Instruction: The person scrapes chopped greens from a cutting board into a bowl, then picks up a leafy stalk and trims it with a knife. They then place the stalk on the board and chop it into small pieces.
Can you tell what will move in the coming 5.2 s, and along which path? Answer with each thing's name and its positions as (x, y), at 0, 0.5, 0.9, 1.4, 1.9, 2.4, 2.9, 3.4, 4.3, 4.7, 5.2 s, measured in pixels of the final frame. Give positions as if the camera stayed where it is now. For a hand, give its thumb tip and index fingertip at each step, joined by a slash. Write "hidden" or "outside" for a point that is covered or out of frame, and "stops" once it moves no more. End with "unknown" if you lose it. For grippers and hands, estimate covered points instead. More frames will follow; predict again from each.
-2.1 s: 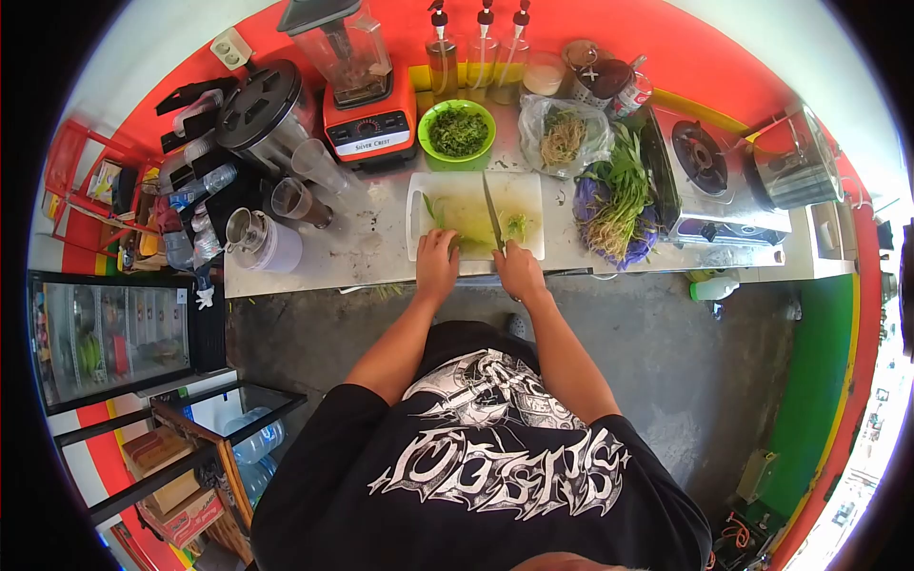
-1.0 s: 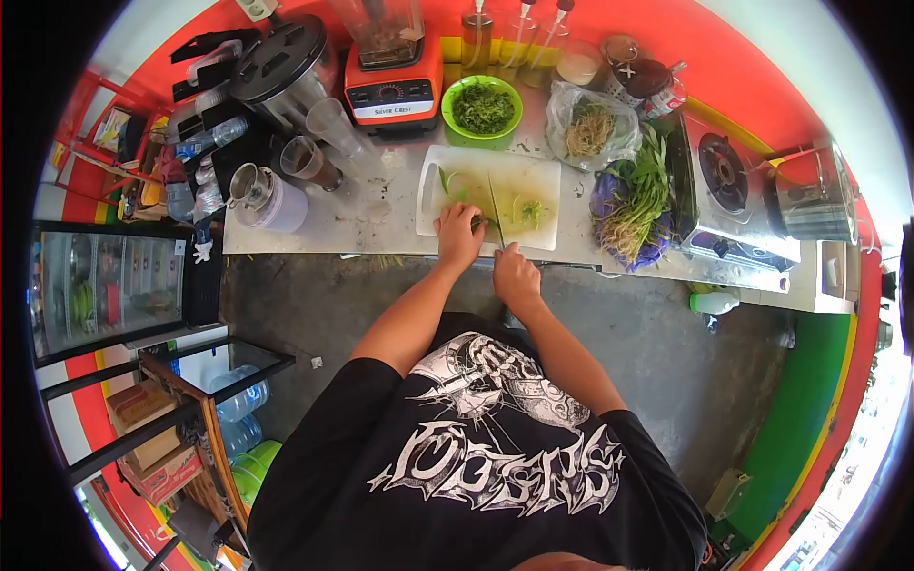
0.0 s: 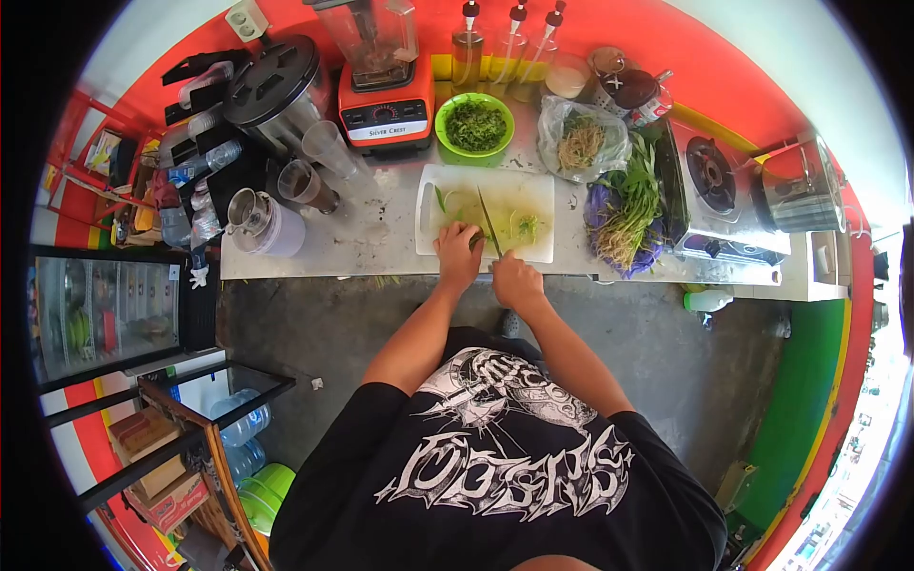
kitchen knife: (491, 230) (488, 230) (487, 231) (483, 227) (482, 227) (479, 231) (478, 236) (508, 223) stops
short green stem piece: (480, 236) (481, 238) (480, 240) (478, 238) (474, 241) (475, 242) (475, 245) (480, 239) (505, 234) stops
left hand: (483, 238)/(480, 229) (481, 239)/(479, 234) (478, 237)/(477, 233) (476, 237)/(472, 229) (475, 238)/(470, 233) (471, 242)/(472, 236) (469, 244)/(473, 239) (481, 235)/(476, 234) (502, 237)/(503, 225) (501, 236)/(499, 229) (500, 237)/(500, 233)
right hand: (493, 261)/(509, 262) (489, 263)/(504, 266) (487, 262)/(502, 263) (487, 256)/(501, 257) (485, 254)/(501, 254) (482, 262)/(497, 262) (482, 265)/(495, 264) (509, 255)/(523, 257) (517, 258)/(530, 257) (515, 272)/(528, 270) (513, 267)/(523, 263)

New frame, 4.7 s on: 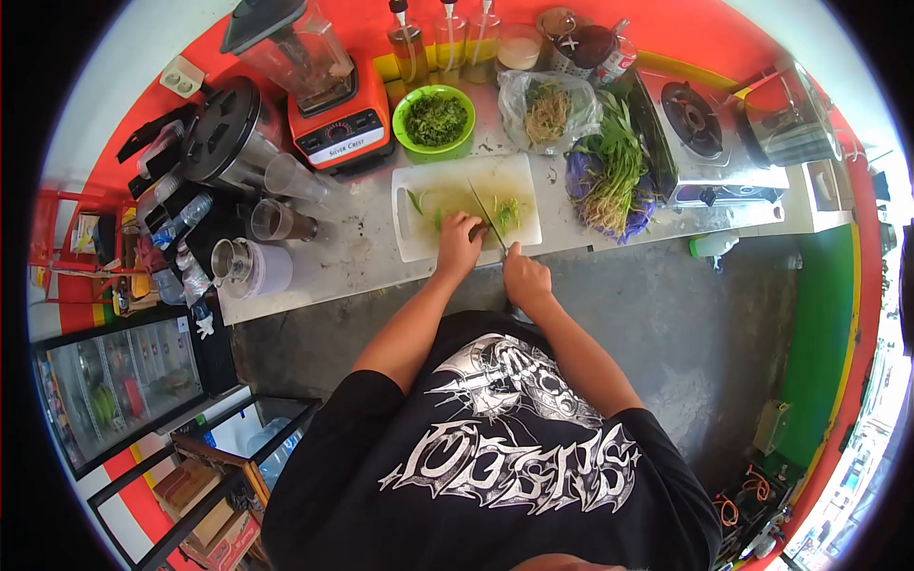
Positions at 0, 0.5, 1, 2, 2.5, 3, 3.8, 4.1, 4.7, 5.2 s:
kitchen knife: (491, 224) (487, 218) (487, 219) (484, 226) (481, 224) (477, 223) (499, 249) (517, 227) (512, 222) (493, 221)
green leafy stalk: (416, 201) (416, 201) (416, 201) (416, 201) (416, 201) (416, 201) (416, 201) (414, 195) (466, 227) (472, 227)
left hand: (483, 227)/(480, 220) (481, 229)/(481, 225) (477, 236)/(481, 228) (474, 233)/(478, 229) (476, 232)/(472, 230) (473, 235)/(471, 232) (414, 230)/(409, 211) (419, 211)/(423, 194) (469, 230)/(468, 222) (477, 230)/(473, 224)
right hand: (505, 261)/(518, 256) (502, 256)/(511, 249) (501, 255)/(515, 249) (500, 263)/(510, 255) (493, 264)/(505, 257) (490, 259)/(504, 253) (529, 266)/(537, 261) (540, 256)/(547, 251) (535, 250)/(541, 248) (506, 253)/(519, 248)

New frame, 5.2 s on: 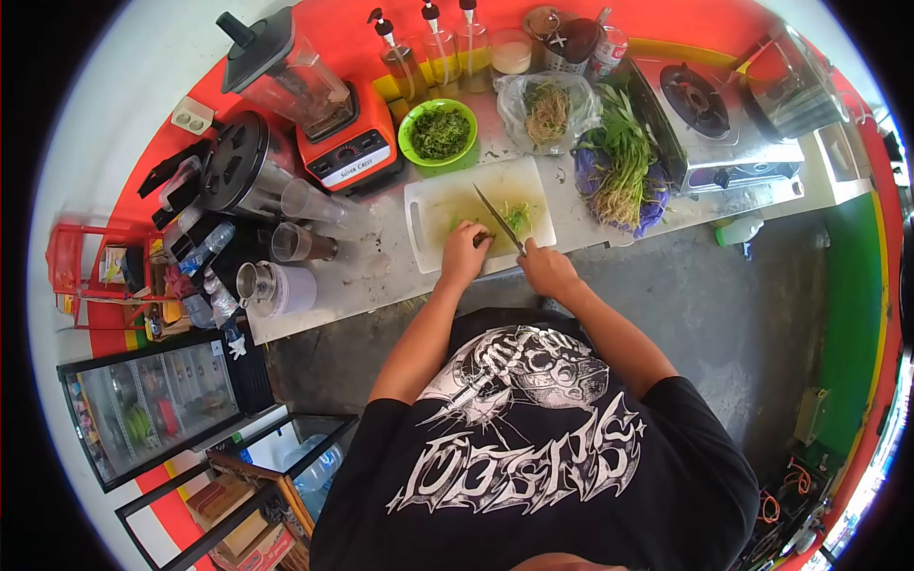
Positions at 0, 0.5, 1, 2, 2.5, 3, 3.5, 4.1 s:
kitchen knife: (504, 226) (503, 228) (498, 223) (492, 226) (487, 223) (484, 226) (482, 227) (475, 221)
left hand: (490, 236)/(486, 231) (467, 242)/(467, 239) (461, 259)/(468, 246) (456, 263)/(467, 243) stops
right hand: (520, 256)/(533, 250) (517, 259)/(529, 254) (518, 253)/(522, 243) (511, 265)/(515, 251) (506, 259)/(511, 244) (505, 267)/(510, 252) (499, 260)/(505, 247) (497, 259)/(502, 244)

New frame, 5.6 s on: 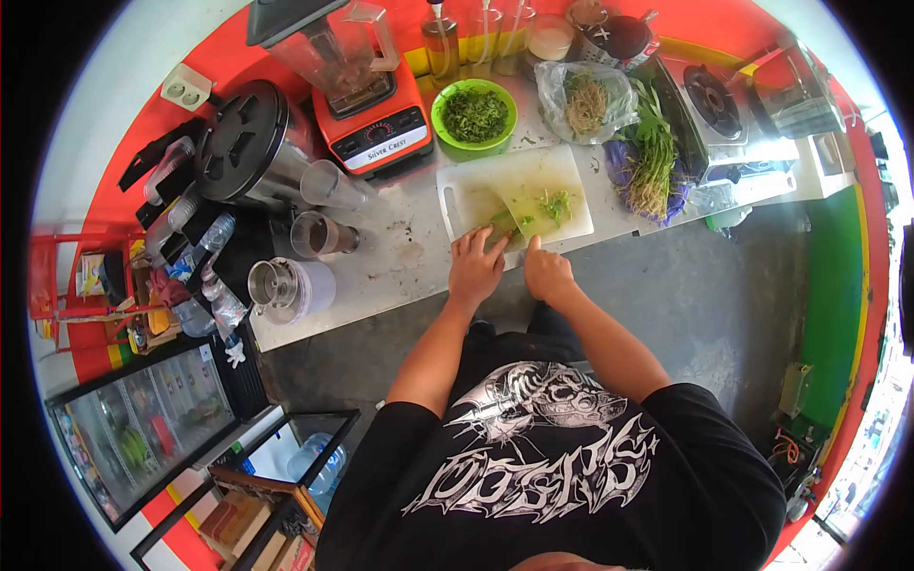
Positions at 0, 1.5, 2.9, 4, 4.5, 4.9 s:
kitchen knife: (517, 226) (544, 212) (520, 216) (513, 212) stops
green leafy stalk: (510, 236) (525, 224) (518, 230) (510, 232) stops
left hand: (499, 250)/(510, 231) (525, 224)/(523, 220) (517, 230)/(514, 226) stops
right hand: (535, 262)/(541, 241) (557, 246)/(568, 241) (546, 255)/(550, 245) (533, 250)/(538, 242) stops

